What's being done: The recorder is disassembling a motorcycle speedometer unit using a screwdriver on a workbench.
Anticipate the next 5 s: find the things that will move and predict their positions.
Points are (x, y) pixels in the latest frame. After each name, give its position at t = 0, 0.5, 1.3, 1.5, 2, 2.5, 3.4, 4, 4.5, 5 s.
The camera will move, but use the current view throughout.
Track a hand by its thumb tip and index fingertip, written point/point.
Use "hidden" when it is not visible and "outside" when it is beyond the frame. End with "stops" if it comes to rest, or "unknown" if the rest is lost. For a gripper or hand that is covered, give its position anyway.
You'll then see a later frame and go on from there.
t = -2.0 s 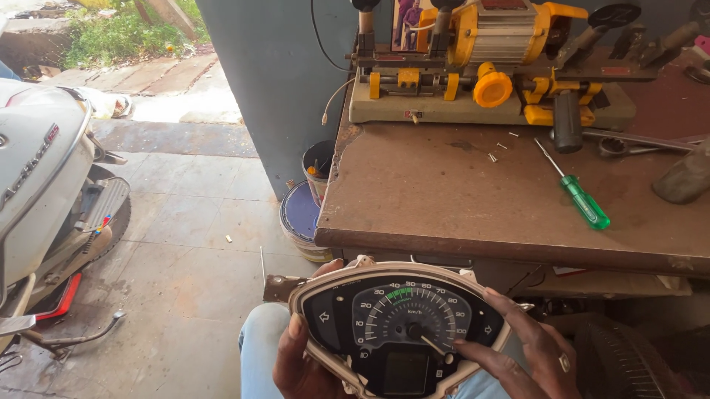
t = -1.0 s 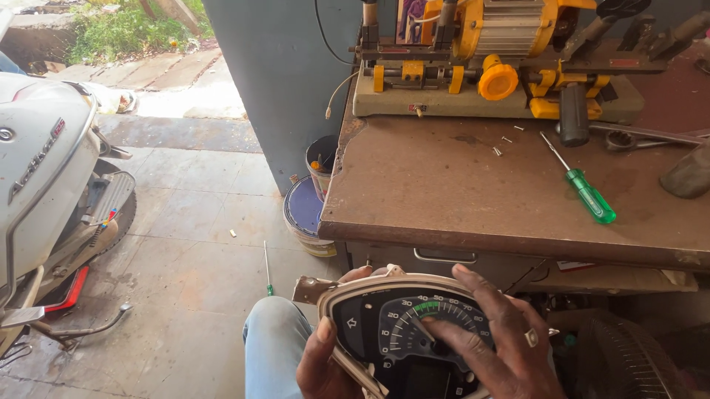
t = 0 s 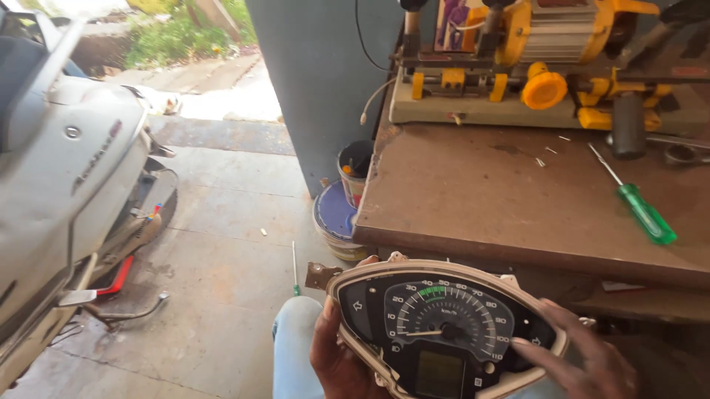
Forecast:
motorcycle speedometer unit: (444, 329) (430, 317) (437, 325) (437, 326) (440, 325) (446, 323) (441, 329) (441, 333) (437, 321) (437, 321)
left hand: (326, 300)/(369, 259) (307, 289)/(352, 252) (316, 296)/(359, 256) (317, 297)/(359, 257) (318, 299)/(361, 256) (322, 304)/(369, 259) (323, 297)/(373, 257) (326, 291)/(372, 260) (319, 283)/(365, 254) (321, 279)/(370, 257)
right hand: (523, 376)/(525, 345) (600, 346)/(585, 314) (580, 348)/(576, 311) (579, 346)/(579, 310) (573, 343)/(567, 313) (579, 335)/(568, 313) (573, 347)/(564, 326) (587, 350)/(570, 330) (566, 349)/(577, 315) (567, 347)/(575, 315)

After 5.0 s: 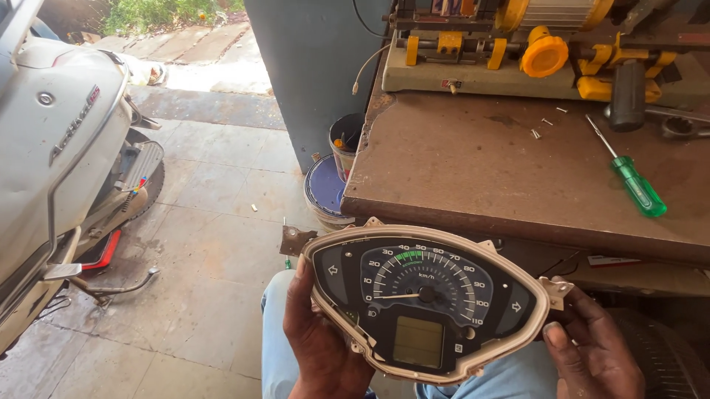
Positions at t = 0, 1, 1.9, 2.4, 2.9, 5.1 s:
motorcycle speedometer unit: (425, 300) (427, 308) (428, 310) (428, 310) (441, 297) (479, 307)
left hand: (303, 259)/(355, 236) (302, 257)/(362, 237) (299, 259)/(356, 239) (300, 260)/(354, 238) (306, 243)/(374, 221) (343, 315)/(377, 304)
right hand: (556, 324)/(565, 292) (581, 317)/(552, 299) (589, 322)/(561, 303) (586, 322)/(558, 306) (592, 328)/(573, 310) (678, 206)/(627, 202)

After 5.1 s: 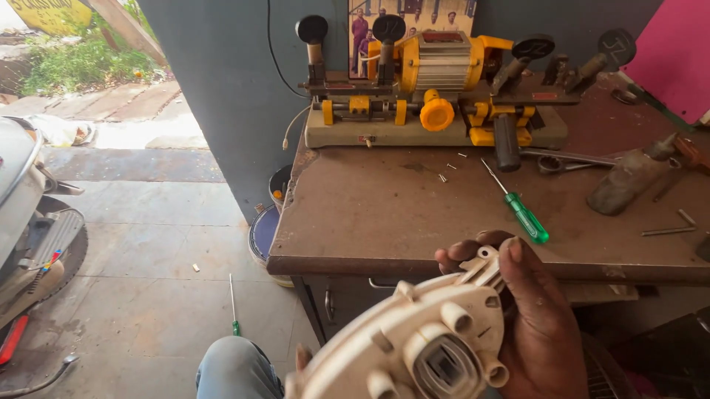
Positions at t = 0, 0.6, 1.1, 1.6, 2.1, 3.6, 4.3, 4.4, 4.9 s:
motorcycle speedometer unit: (405, 346) (373, 321) (360, 267) (367, 218) (368, 213) (357, 220) (354, 220) (355, 221) (368, 220)
green-handled screwdriver: (517, 204) (517, 204) (518, 211) (563, 239) (588, 214) (344, 175) (342, 174) (341, 174) (326, 175)
left hand: (288, 371)/(323, 354) (195, 321)/(284, 277) (226, 238)/(290, 228) (256, 180)/(307, 180) (262, 173)/(307, 175) (263, 175)/(308, 178) (251, 182)/(308, 180) (252, 182)/(309, 180) (266, 177)/(321, 178)
right hand: (515, 248)/(485, 246) (536, 247)/(504, 246) (518, 215)/(550, 204) (571, 249)/(582, 245) (600, 205)/(599, 200) (277, 188)/(293, 148) (274, 183)/(293, 145) (271, 180)/(292, 144) (254, 194)/(270, 164)

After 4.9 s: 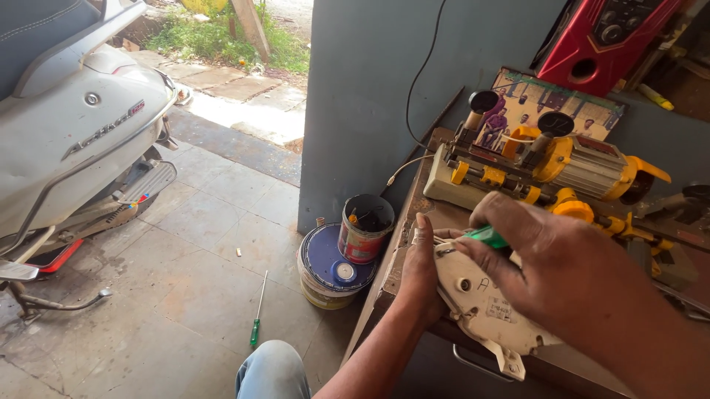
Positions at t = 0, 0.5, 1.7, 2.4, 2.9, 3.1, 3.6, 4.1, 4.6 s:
green-handled screwdriver: (479, 238) (478, 242) (469, 239) (480, 234) (481, 235) (487, 226) (481, 232) (487, 232) (487, 232)
left hand: (417, 218)/(459, 235) (420, 216)/(460, 234) (433, 217)/(464, 231) (428, 218)/(458, 233) (429, 219)/(461, 235) (429, 217)/(462, 232) (429, 217)/(460, 234) (443, 221)/(466, 236) (444, 223)/(467, 236)
right hand: (464, 248)/(487, 226) (478, 260)/(472, 230) (490, 255)/(465, 230) (492, 246)/(454, 226) (487, 234)/(514, 212) (489, 264)/(462, 226) (498, 250)/(480, 235) (498, 244)/(488, 212) (502, 241)/(500, 214)

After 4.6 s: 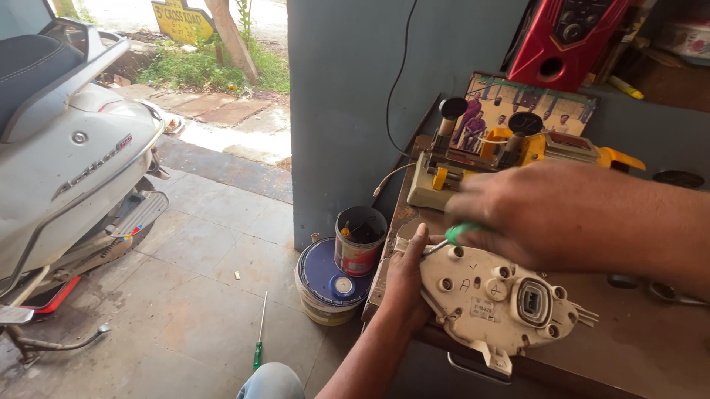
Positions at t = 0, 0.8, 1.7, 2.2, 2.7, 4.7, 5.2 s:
motorcycle speedometer unit: (493, 297) (493, 299) (494, 298) (486, 295) (474, 298) hidden hidden
green-handled screwdriver: (458, 234) (456, 231) (467, 234) (517, 193) (437, 246) outside outside
left hand: (421, 228)/(447, 239) (420, 227)/(446, 239) (419, 226)/(446, 237) (405, 222)/(443, 235) (388, 222)/(434, 231) unknown
right hand: (471, 241)/(470, 216) (469, 237)/(479, 219) (470, 257)/(462, 249) (521, 158)/(512, 143) (420, 252)/(428, 248) outside outside

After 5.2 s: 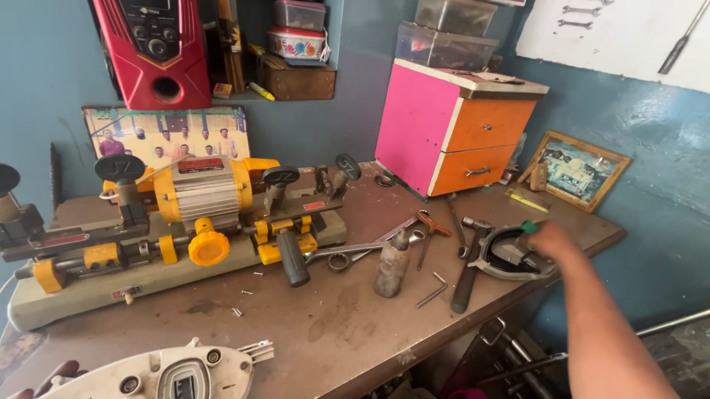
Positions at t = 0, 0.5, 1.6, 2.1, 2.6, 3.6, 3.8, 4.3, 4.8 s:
green-handled screwdriver: (531, 229) (448, 249) (228, 338) (235, 339) (235, 330) (244, 330) (229, 341) (211, 355) (217, 348)
right hand: (518, 241)/(531, 242) (481, 182)/(450, 208) (270, 269)/(239, 302) (279, 277)/(245, 312) (264, 270)/(242, 314) (253, 331)/(256, 293) (241, 356)/(245, 332) (223, 371)/(224, 349) (219, 368)/(214, 334)

